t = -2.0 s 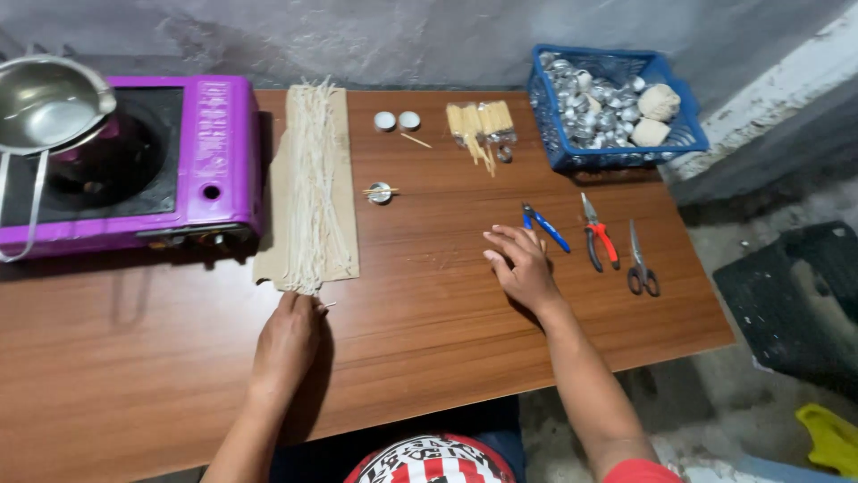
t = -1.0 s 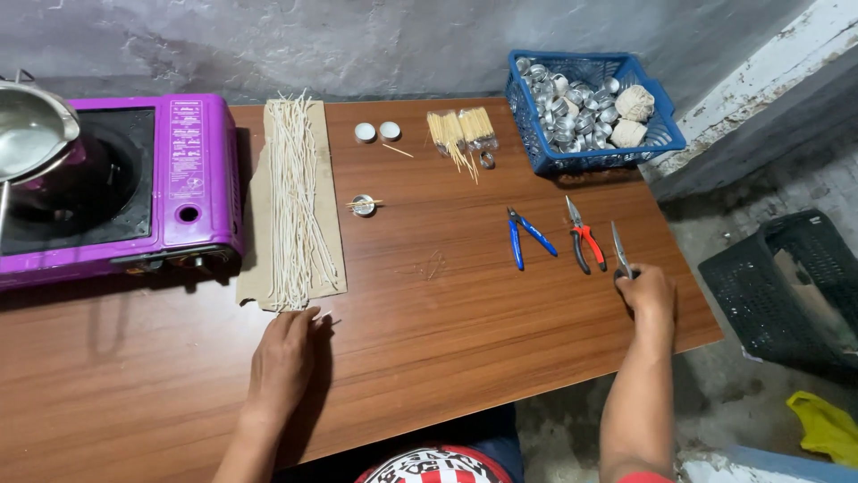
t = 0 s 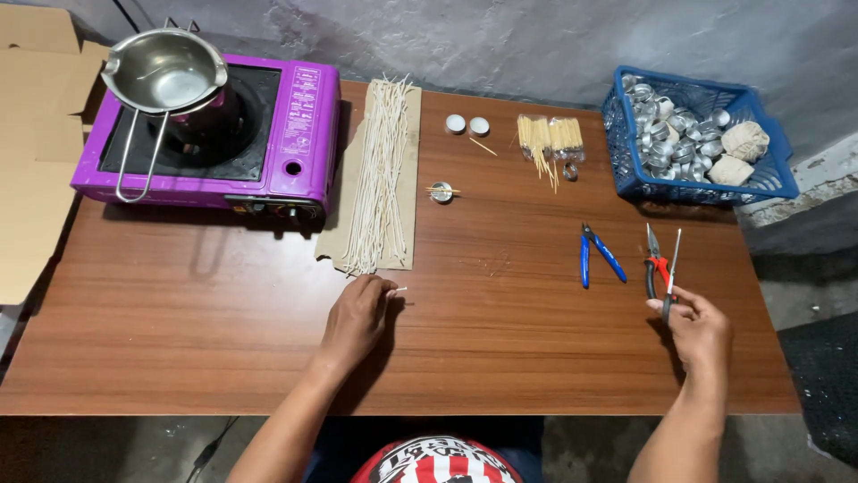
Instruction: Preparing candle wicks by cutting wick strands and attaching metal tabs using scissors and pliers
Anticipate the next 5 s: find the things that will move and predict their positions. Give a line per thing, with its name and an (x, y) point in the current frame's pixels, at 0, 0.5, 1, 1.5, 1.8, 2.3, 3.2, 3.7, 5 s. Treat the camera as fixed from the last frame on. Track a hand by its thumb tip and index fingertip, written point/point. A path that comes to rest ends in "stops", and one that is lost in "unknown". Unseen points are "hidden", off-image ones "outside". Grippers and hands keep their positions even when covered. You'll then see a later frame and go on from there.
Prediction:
black-handled scissors: (672, 282) (539, 275) (458, 316) (433, 331) (422, 327) stops
left hand: (399, 299)/(391, 287) (391, 294)/(392, 288) (392, 294)/(393, 290) (401, 296)/(396, 287) (404, 299)/(399, 290) (405, 299)/(404, 296) (401, 302)/(404, 300) (405, 304)/(407, 302) (396, 300)/(397, 298)
right hand: (651, 304)/(669, 288) (525, 303)/(533, 281) (454, 345)/(456, 322) (434, 356)/(433, 342) (421, 350)/(422, 338) stops

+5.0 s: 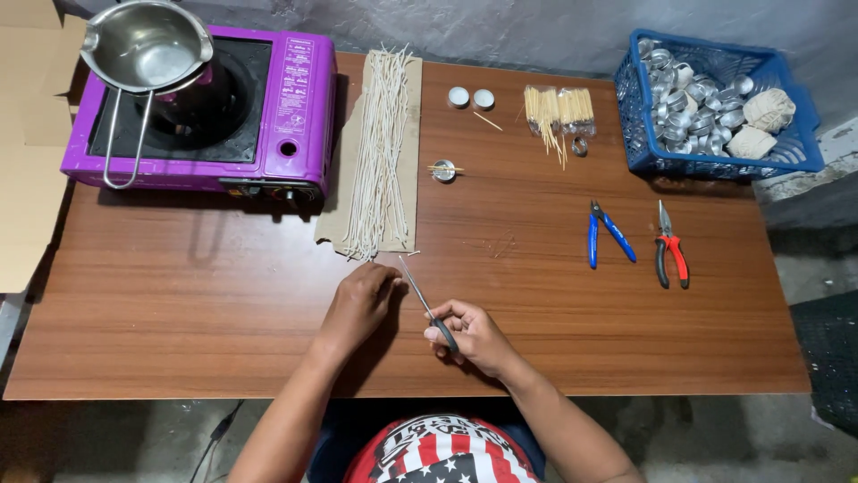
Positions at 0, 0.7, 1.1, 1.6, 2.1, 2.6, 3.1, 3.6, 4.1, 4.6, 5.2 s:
black-handled scissors: (430, 313) (556, 263) (631, 253) (734, 249) (728, 253) (723, 247) (734, 265) stops
short white wick piece: (402, 276) hidden hidden hidden hidden (430, 281) stops
left hand: (400, 282)/(402, 279) (395, 275)/(398, 266) (405, 266)/(411, 254) (408, 270)/(418, 259) (425, 277)/(430, 276) (426, 281)/(428, 281) (432, 277)/(430, 260) (430, 270)/(426, 258) stops
right hand: (425, 334)/(426, 318) (543, 292)/(553, 262) (613, 282)/(629, 250) (725, 270)/(732, 259) (728, 278)/(725, 265) (728, 263)/(729, 253) (562, 150)/(554, 146) (540, 133)/(547, 150) (547, 138)/(553, 143) (553, 136)/(560, 140) (555, 143)/(562, 146)

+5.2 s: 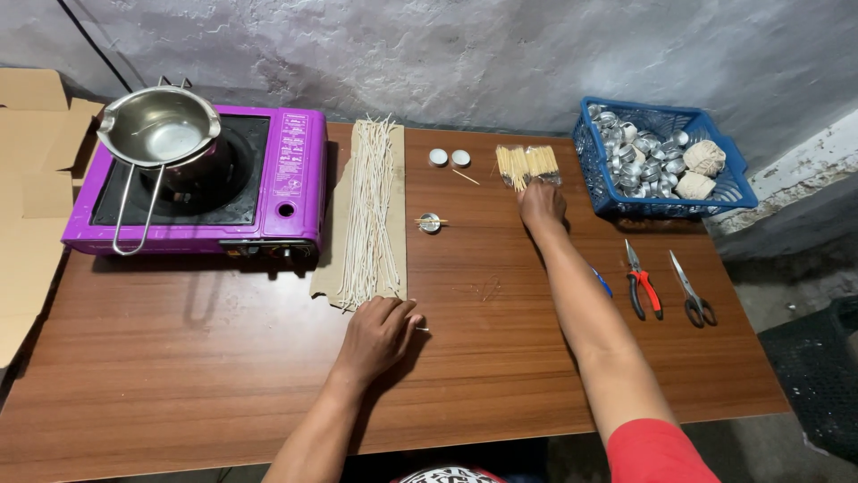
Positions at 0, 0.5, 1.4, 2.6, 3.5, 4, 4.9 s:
short white wick piece: (422, 329) (423, 328) (368, 330) stops
pair of wooden toothpicks: hidden hidden (451, 278) (446, 298) (444, 296) (447, 297) (438, 295)
left hand: (417, 315)/(416, 302) (416, 315)/(415, 303) (449, 288)/(442, 274) (438, 289)/(428, 275) (430, 285)/(418, 278) (437, 291)/(430, 283) (431, 301)/(429, 299)
right hand: (525, 195)/(531, 197) (533, 195)/(532, 200) (459, 294)/(454, 290) (455, 309)/(451, 302) (452, 298)/(448, 298) (459, 303)/(457, 303) (514, 281)/(507, 273)

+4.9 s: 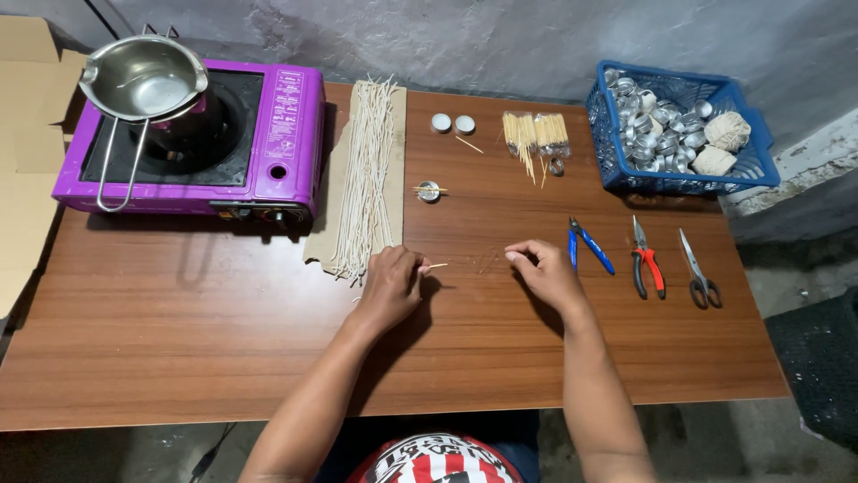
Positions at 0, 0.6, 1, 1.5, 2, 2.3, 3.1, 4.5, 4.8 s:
pair of wooden toothpicks: (433, 266) (433, 258) (431, 257) (442, 265) (444, 269) (446, 271) (449, 288) (447, 274) (446, 274)
short thin wire: hidden hidden (464, 263) (446, 277) (446, 277) (447, 279) (449, 290) (440, 277) (440, 276)
left hand: (426, 271)/(424, 269) (426, 267)/(422, 261) (425, 266)/(424, 260) (436, 273)/(434, 268) (439, 277)/(437, 272) (440, 276)/(438, 272) (444, 289)/(442, 290) (440, 277)/(440, 276) (439, 279)/(438, 277)
right hand: (512, 254)/(505, 245) (465, 269)/(465, 259) (463, 261)/(470, 264) (445, 282)/(444, 277) (444, 282)/(445, 279) (446, 283)/(446, 278) (456, 291)/(451, 287) (445, 278)/(443, 261) (449, 278)/(445, 269)

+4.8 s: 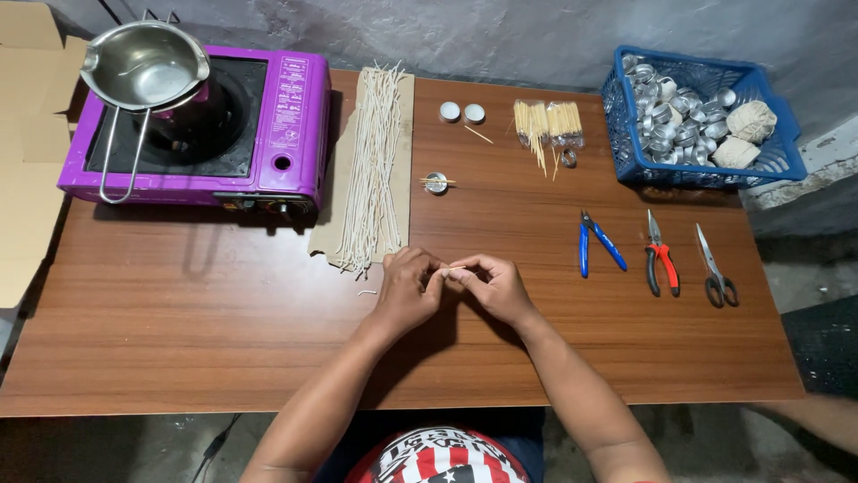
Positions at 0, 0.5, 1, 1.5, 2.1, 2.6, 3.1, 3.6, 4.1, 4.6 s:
pair of wooden toothpicks: (452, 268) (455, 266) (454, 265) (452, 266) (452, 268) (450, 270) (452, 266) (457, 291) (449, 287) (452, 269)
short thin wire: (445, 271) (454, 268) (452, 268) (448, 269) (452, 270) (447, 272) (445, 270) (453, 291) (449, 282) (446, 273)
left hand: (444, 274)/(444, 272) (448, 275)/(449, 272) (450, 273)/(448, 270) (445, 272)/(444, 267) (444, 274)/(451, 267) (443, 273)/(444, 268) (442, 266)/(444, 266) (449, 289)/(451, 293) (443, 291)/(442, 290) (440, 268)/(445, 272)
right hand: (455, 273)/(451, 263) (459, 266)/(455, 263) (457, 266)/(452, 265) (452, 271)/(449, 263) (457, 274)/(453, 266) (452, 273)/(448, 266) (453, 276)/(450, 270) (459, 292)/(458, 291) (452, 289)/(460, 290) (452, 279)/(452, 277)

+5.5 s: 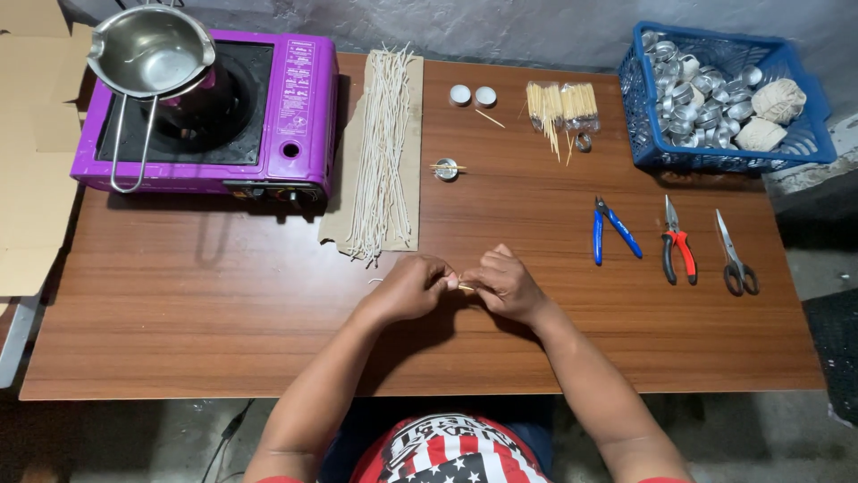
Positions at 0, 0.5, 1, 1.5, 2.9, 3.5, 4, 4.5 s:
pair of wooden toothpicks: (463, 286) (459, 270) (462, 256) (464, 257) (465, 255) (466, 257) stops
short thin wire: (459, 284) (458, 272) (458, 260) (460, 261) (461, 259) (465, 258) (470, 259) (469, 264)
left hand: (451, 281)/(449, 285) (449, 277)/(450, 270) (453, 258)/(452, 259) (455, 258)/(461, 261) (455, 256)/(461, 259) (458, 257)/(461, 260) (463, 259)/(467, 260) (470, 270)/(469, 270)
right hand: (466, 283)/(463, 282) (466, 269)/(465, 267) (463, 264)/(464, 264) (466, 267)/(463, 265) (468, 263)/(468, 261) (474, 259)/(471, 259) (478, 260)/(478, 266) (475, 262)/(475, 268)

